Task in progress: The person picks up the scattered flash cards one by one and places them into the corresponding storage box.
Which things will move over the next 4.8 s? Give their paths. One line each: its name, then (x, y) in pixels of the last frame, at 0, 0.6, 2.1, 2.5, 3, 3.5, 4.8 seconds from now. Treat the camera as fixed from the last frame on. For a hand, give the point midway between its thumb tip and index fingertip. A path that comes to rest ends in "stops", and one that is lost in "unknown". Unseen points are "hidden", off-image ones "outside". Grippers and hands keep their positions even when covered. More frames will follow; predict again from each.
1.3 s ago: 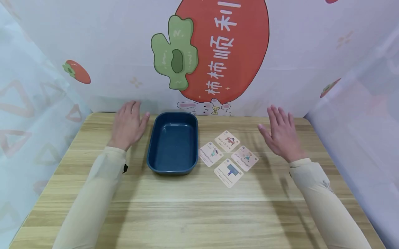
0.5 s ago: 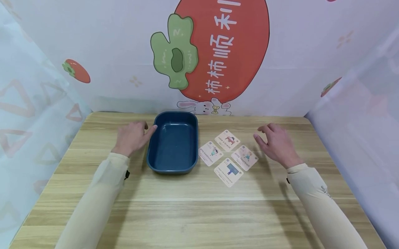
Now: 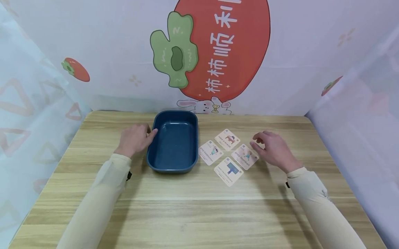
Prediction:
right hand: (253, 143) (243, 156) (231, 175) (230, 174) (233, 174) (235, 175) (237, 176)

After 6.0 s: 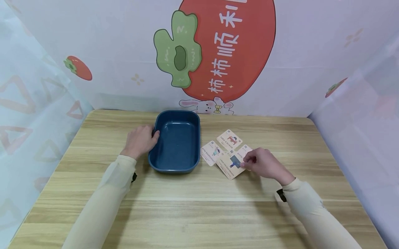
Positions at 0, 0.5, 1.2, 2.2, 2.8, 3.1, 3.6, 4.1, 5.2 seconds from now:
cream flash card with a blackboard picture: (231, 164) (226, 161) (219, 151) (201, 141) (193, 140) (191, 140) (189, 143) (186, 147) (182, 150)
right hand: (244, 168) (239, 166) (231, 156) (210, 146) (201, 145) (199, 145) (198, 146) (197, 146) (213, 149)

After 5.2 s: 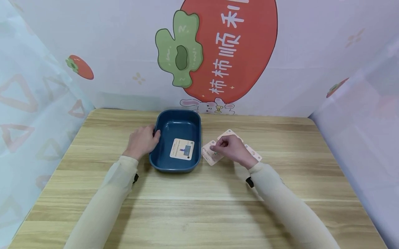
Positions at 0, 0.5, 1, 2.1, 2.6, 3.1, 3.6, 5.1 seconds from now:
pink 'play football' flash card: (254, 154) (254, 154) (254, 154) (248, 157) (249, 157) (250, 156) (251, 156) (239, 147)
right hand: (213, 150) (231, 155) (250, 156) (254, 163) (255, 163) (257, 161) (262, 159) (251, 152)

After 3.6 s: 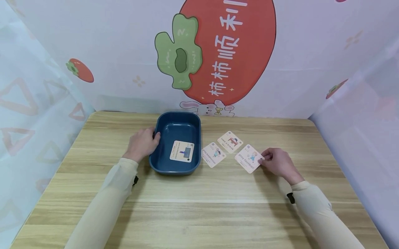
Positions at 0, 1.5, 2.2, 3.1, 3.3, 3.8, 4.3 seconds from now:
pink 'play football' flash card: (249, 158) (238, 149) (227, 142) (211, 140) (208, 140) (203, 141) (201, 143)
right hand: (262, 161) (251, 153) (240, 148) (225, 145) (222, 144) (216, 145) (212, 148)

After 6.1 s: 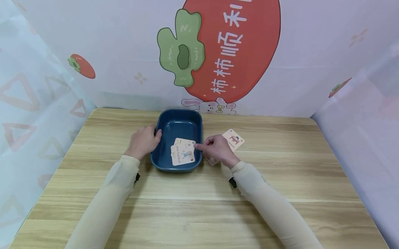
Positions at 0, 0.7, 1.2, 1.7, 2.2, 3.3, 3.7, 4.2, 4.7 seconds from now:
pink 'play basketball' flash card: (212, 160) (212, 160) (212, 160) (212, 160) (215, 152) (216, 157) stops
right hand: (199, 149) (205, 148) (215, 153) (222, 156) (219, 157) (222, 160) (223, 160) (225, 157) (227, 155)

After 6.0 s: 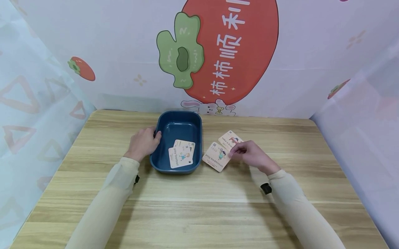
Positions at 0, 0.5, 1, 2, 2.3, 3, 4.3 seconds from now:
pink 'play basketball' flash card: (217, 157) (219, 148) (214, 141) (199, 143) (197, 145) (190, 152) (174, 158)
right hand: (231, 157) (234, 150) (230, 144) (213, 145) (210, 147) (201, 152) (201, 152)

